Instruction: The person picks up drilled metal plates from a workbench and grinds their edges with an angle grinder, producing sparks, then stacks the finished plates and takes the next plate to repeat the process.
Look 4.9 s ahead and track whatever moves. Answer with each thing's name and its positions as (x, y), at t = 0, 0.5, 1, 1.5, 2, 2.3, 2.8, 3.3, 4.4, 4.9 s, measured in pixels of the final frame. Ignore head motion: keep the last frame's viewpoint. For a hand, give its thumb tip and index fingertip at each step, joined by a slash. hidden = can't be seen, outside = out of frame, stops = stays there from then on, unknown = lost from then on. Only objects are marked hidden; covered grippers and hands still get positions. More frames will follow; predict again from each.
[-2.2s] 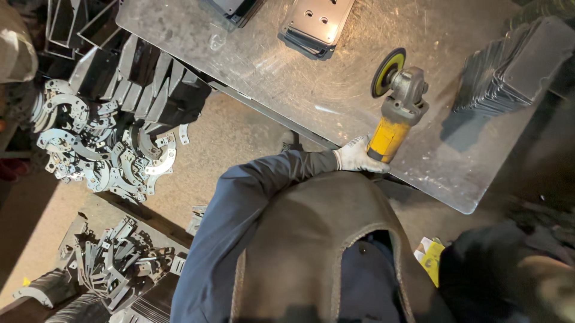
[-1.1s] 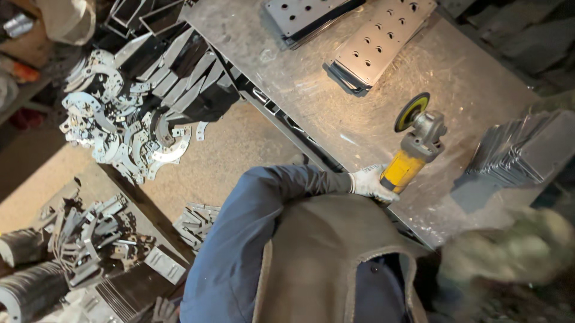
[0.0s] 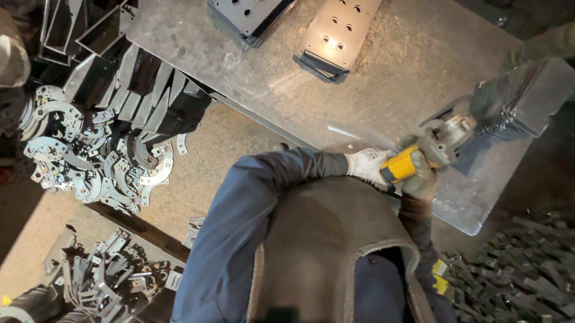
yellow angle grinder: (429, 153) (405, 133) (383, 129) (382, 133) (394, 144) (406, 158) (418, 188) (415, 194) (407, 165) (414, 181)
drilled rectangular metal plate: (252, 7) (252, 7) outside outside (251, 7) (325, 82) (367, 125) (363, 127) (408, 136) (379, 130)
left hand: (394, 193)/(404, 164) (368, 167)/(380, 147) (261, 18)/outside (257, 16)/outside (192, 6)/(195, 12) (258, 58)/(261, 62) (315, 111)/(316, 102) (313, 113)/(316, 115) (349, 121)/(366, 112) (344, 116)/(362, 109)
right hand: (416, 156)/(424, 133) (394, 136)/(415, 114) (377, 126)/(387, 117) (372, 131)/(381, 126) (383, 143)/(388, 137) (397, 156)/(402, 149) (407, 180)/(420, 175) (405, 187)/(410, 187) (380, 176)/(423, 142) (395, 184)/(410, 163)

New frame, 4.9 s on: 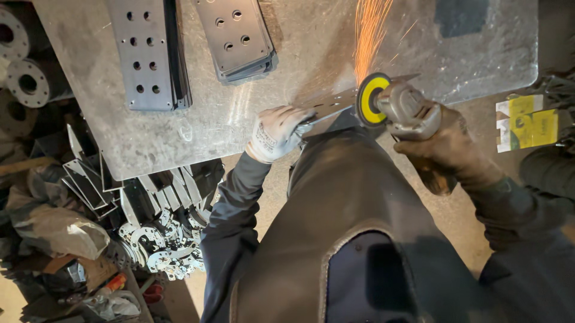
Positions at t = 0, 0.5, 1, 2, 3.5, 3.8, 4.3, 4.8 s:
yellow angle grinder: (416, 130) (460, 120) (482, 111) (410, 128) (457, 112) (458, 102) (461, 128) (468, 148)
drilled rectangular metal plate: (346, 106) (364, 98) (380, 92) (352, 92) (368, 91) (368, 94) (323, 112) (317, 106)
left hand: (303, 127)/(310, 112) (308, 121)/(313, 109) (309, 119)/(314, 109) (304, 119)/(313, 99) (306, 130)/(309, 115) (297, 126)/(303, 115) (270, 124)/(263, 120) (376, 89)/(369, 80)
right hand: (399, 149)/(399, 113) (438, 127)/(439, 106) (468, 110)/(467, 95) (391, 148)/(408, 95) (439, 111)/(447, 94) (447, 103)/(446, 100) (450, 129)/(457, 94) (450, 156)/(465, 115)

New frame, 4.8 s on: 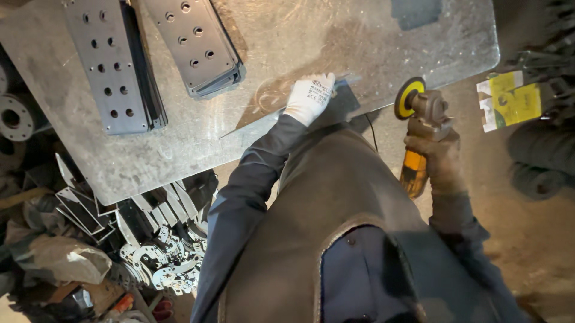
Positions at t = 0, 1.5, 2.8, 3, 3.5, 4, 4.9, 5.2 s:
yellow angle grinder: (422, 135) (424, 125) (429, 122) (425, 119) (427, 119) (426, 123) (421, 133) (419, 136)
drilled rectangular metal plate: (286, 110) (319, 113) (317, 108) (318, 105) (323, 105) (320, 80) (325, 88) (320, 97)
left hand: (338, 88)/(330, 80) (337, 121)/(348, 111) (354, 104)/(356, 94) (356, 102)/(357, 94) (348, 110)/(356, 98) (297, 93)/(295, 82) (340, 95)/(322, 93) (335, 102)/(317, 99)
right hand: (408, 144)/(416, 104) (414, 128)/(407, 96) (404, 137)/(432, 101) (406, 134)/(415, 103) (417, 124)/(416, 86) (413, 128)/(416, 91) (408, 140)/(411, 107) (405, 146)/(408, 127)

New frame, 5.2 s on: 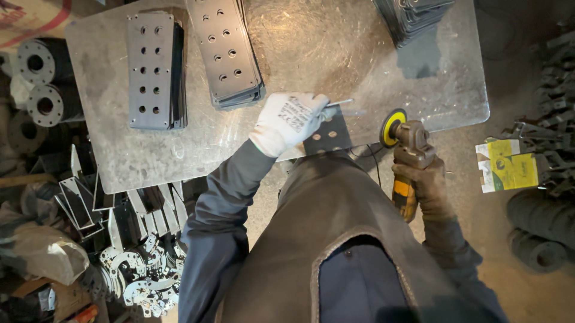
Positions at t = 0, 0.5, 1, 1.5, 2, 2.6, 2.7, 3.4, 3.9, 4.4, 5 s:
yellow angle grinder: (409, 161) (378, 144) (321, 136) (335, 130) (308, 136) (337, 128) (342, 127) (364, 116) (353, 121) (304, 142) (331, 123)
drilled rectangular metal plate: (321, 107) (284, 115) (270, 123) (275, 125) (262, 142) (270, 131) (271, 131) (279, 124) (268, 114) (278, 111) (280, 117)
left hand: (333, 112)/(317, 109) (264, 132)/(261, 126) (264, 136)/(264, 124) (257, 143)/(255, 133) (256, 149)/(256, 137) (246, 161)/(246, 144) (243, 162)/(245, 144) (233, 166)/(236, 148) (239, 146)/(236, 139) (256, 146)/(255, 133) (254, 152)/(253, 136)
right hand: (395, 170)/(399, 152) (365, 161)/(367, 126) (308, 153)/(319, 103) (328, 149)/(323, 115) (307, 164)/(297, 129) (331, 141)/(322, 120) (330, 138)/(327, 124) (353, 114)/(350, 105) (342, 134)/(342, 117) (297, 161)/(297, 110) (322, 140)/(319, 110)

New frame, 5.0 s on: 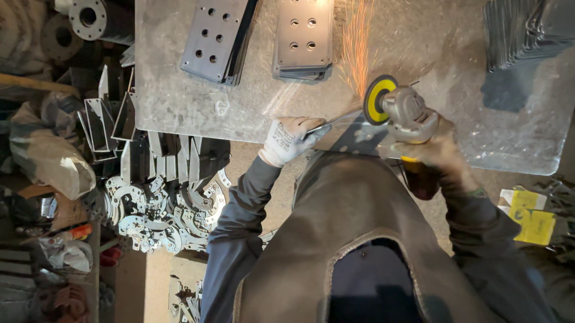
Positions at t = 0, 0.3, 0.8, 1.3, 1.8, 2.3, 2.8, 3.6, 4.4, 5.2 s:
yellow angle grinder: (411, 132) (431, 127) (445, 123) (442, 139) (441, 155) (434, 165) (433, 164) (436, 170) (443, 173) (449, 161)
drilled rectangular metal plate: (359, 109) (356, 112) (362, 105) (330, 116) (332, 113) (334, 123) (334, 124) (335, 125) (331, 112) (345, 127)
left hand: (319, 137)/(323, 121) (312, 139)/(318, 124) (310, 135)/(313, 123) (280, 126)/(284, 117) (359, 110)/(361, 100) (359, 130)/(360, 120) (357, 136)/(361, 121) (357, 130)/(362, 118) (379, 105)/(376, 99) (383, 130)/(384, 125)
right hand: (394, 146)/(403, 115) (416, 138)/(420, 114) (442, 116)/(435, 111) (440, 135)/(434, 131) (432, 162)/(436, 137) (424, 175)/(428, 156) (420, 172)/(425, 155) (422, 177)/(425, 157) (430, 181)/(436, 159) (429, 169)/(449, 147)

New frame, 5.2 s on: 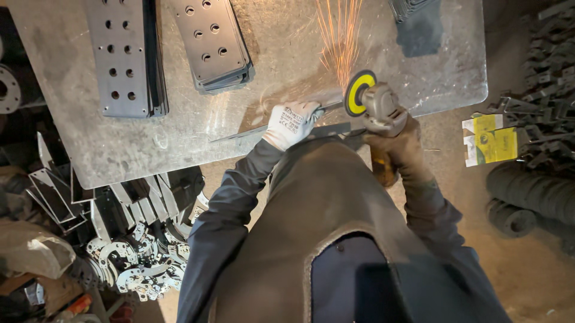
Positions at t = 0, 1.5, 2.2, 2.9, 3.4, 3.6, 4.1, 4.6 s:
yellow angle grinder: (382, 126) (362, 137) (400, 147) (419, 147) (400, 141) (399, 142) (424, 164) (430, 169)
drilled rectangular metal plate: (280, 123) (275, 134) (273, 128) (311, 96) (286, 98) (305, 94) (318, 116) (320, 122)
left hand: (316, 114)/(316, 109) (306, 132)/(301, 111) (304, 129)/(296, 122) (292, 110)/(288, 93) (263, 112)/(266, 97) (284, 109)/(288, 91) (341, 125)/(351, 114) (358, 140)/(369, 129)
right hand: (366, 139)/(379, 112) (363, 159)/(373, 127) (385, 154)/(393, 132) (403, 155)/(410, 120) (389, 152)/(392, 136) (384, 152)/(392, 132) (406, 180)/(414, 151) (414, 190)/(420, 149)

